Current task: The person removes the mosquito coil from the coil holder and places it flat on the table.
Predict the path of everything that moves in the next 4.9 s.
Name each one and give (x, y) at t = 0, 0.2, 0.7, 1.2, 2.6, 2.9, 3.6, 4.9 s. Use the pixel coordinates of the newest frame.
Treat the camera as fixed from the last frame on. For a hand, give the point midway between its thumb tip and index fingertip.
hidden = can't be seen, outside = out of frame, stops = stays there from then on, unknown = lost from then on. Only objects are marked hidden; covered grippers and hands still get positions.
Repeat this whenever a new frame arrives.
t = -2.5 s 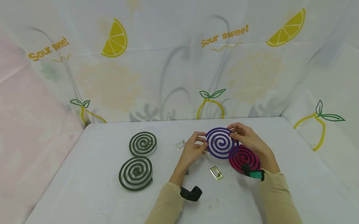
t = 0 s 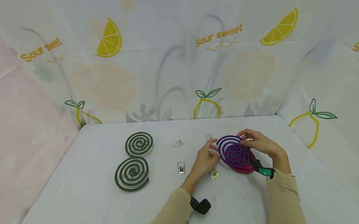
purple mosquito coil: (233, 151) (234, 151) (237, 155) (239, 155) stops
left hand: (216, 147) (217, 149) (221, 154) (223, 155) (225, 156) (225, 156) (224, 155) (209, 145)
right hand: (237, 140) (238, 140) (240, 144) (241, 144) (241, 147) (241, 147) (241, 147) (223, 137)

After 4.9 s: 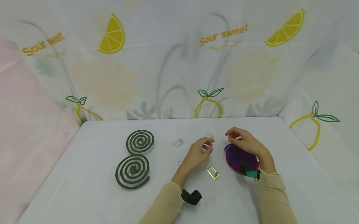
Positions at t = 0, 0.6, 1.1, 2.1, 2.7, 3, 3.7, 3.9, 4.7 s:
left hand: (210, 145) (198, 146) (190, 146) (176, 147) (163, 147) (152, 148) (138, 149) (133, 149) (123, 160)
right hand: (225, 137) (210, 143) (203, 145) (191, 148) (185, 151) (179, 154) (169, 159) (166, 161) (152, 164)

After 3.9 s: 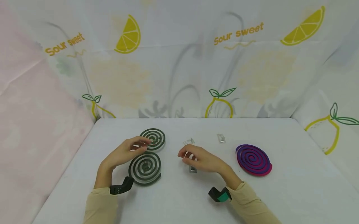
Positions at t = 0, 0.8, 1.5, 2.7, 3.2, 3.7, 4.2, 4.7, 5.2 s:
dark green mosquito coil: (145, 167) (145, 167) (145, 168) (145, 168) (145, 168) (147, 166) (152, 163) (161, 157) (167, 154)
left hand: (145, 146) (136, 157) (134, 160) (133, 161) (133, 161) (135, 160) (142, 155) (150, 150) (155, 148)
right hand: (178, 159) (164, 162) (155, 163) (154, 164) (153, 163) (155, 161) (159, 157) (167, 150) (172, 147)

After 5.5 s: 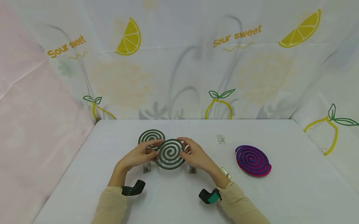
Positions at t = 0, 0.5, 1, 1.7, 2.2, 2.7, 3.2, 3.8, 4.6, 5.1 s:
dark green mosquito coil: (170, 154) (174, 152) (176, 152) (184, 151) (193, 150) (200, 147) (207, 145) (211, 146) (221, 147) (226, 148)
left hand: (158, 148) (161, 147) (163, 146) (171, 145) (179, 142) (186, 139) (191, 138) (194, 140) (204, 143) (210, 144)
right hand: (174, 147) (178, 145) (181, 144) (190, 141) (198, 138) (206, 136) (211, 134) (215, 134) (224, 135) (229, 136)

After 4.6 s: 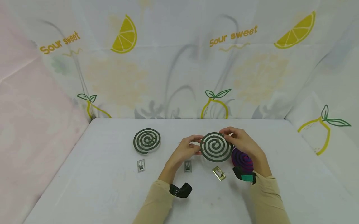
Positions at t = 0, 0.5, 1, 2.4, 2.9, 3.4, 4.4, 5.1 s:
dark green mosquito coil: (217, 147) (222, 148) (227, 148) (243, 154) (246, 156) (248, 158) stops
left hand: (199, 143) (205, 144) (211, 145) (226, 151) (229, 152) (230, 154) stops
right hand: (219, 135) (224, 135) (229, 135) (244, 141) (246, 144) (248, 146) stops

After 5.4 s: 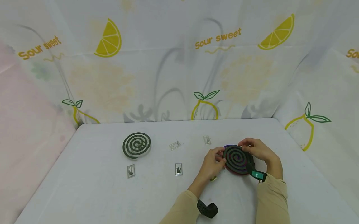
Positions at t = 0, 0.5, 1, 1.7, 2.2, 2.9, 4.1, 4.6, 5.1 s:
left hand: (222, 156) (222, 154) (219, 153) (210, 147) (200, 144) (190, 143) (177, 141) (167, 138) (154, 134)
right hand: (238, 147) (239, 142) (234, 139) (225, 138) (217, 138) (210, 136) (192, 141) (187, 144) (179, 142)

